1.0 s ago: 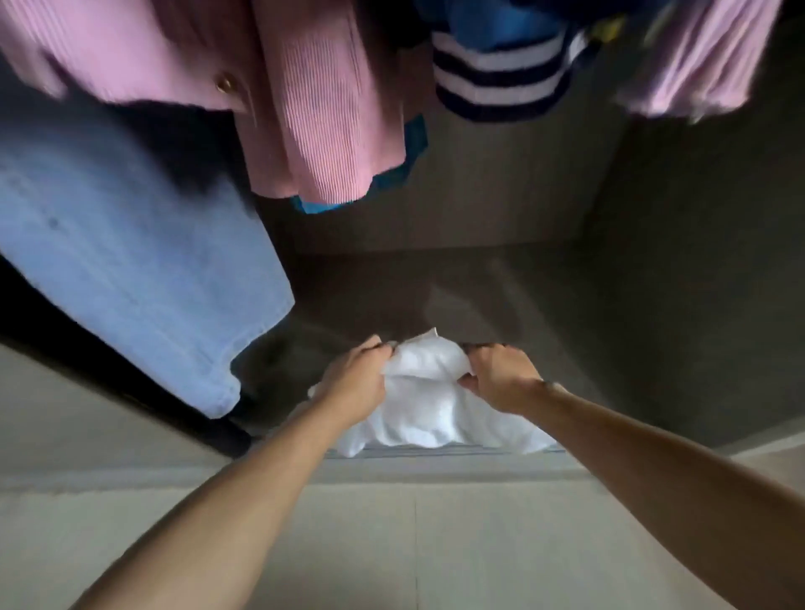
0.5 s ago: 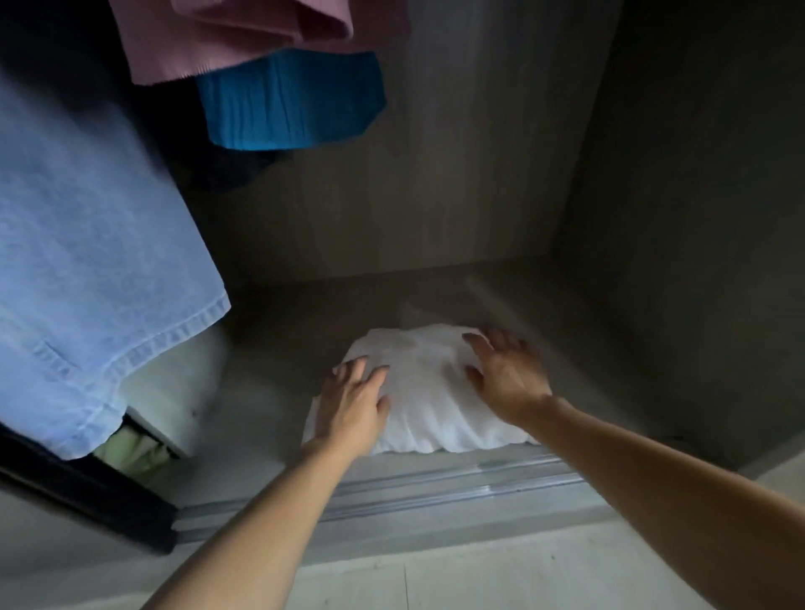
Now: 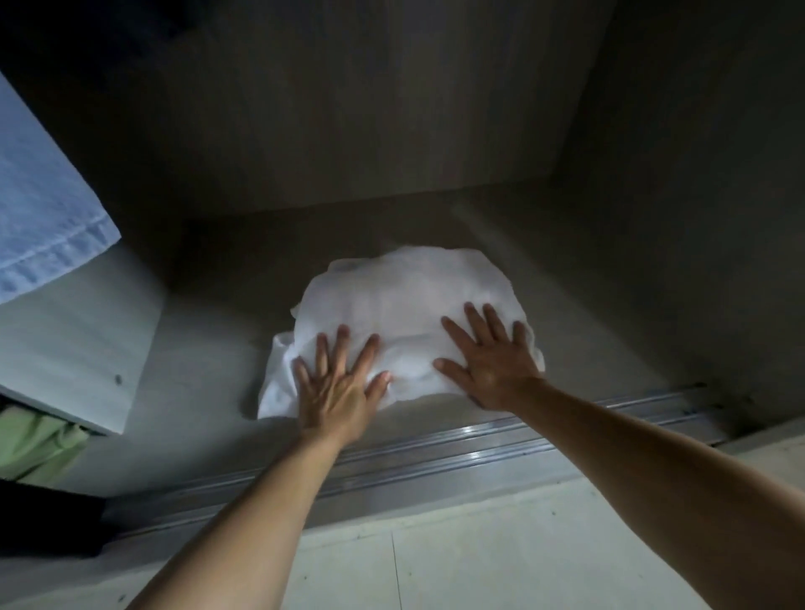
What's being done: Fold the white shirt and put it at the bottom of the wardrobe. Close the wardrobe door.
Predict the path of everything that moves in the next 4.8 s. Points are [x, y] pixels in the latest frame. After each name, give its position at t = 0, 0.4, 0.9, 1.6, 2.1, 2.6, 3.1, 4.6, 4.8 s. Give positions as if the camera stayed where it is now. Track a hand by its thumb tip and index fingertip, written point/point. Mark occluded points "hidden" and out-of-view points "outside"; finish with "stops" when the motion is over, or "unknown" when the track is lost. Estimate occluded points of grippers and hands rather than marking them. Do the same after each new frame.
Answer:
folded white shirt: [402, 327] [403, 311] [394, 310] [394, 310] [394, 310] [394, 310] [394, 310] [394, 310] hidden
left hand: [388, 372]/[373, 334] [385, 354]/[374, 320] [310, 564]/[307, 559] unknown
right hand: [441, 358]/[446, 315] [438, 343]/[444, 302] [445, 505]/[456, 456] unknown

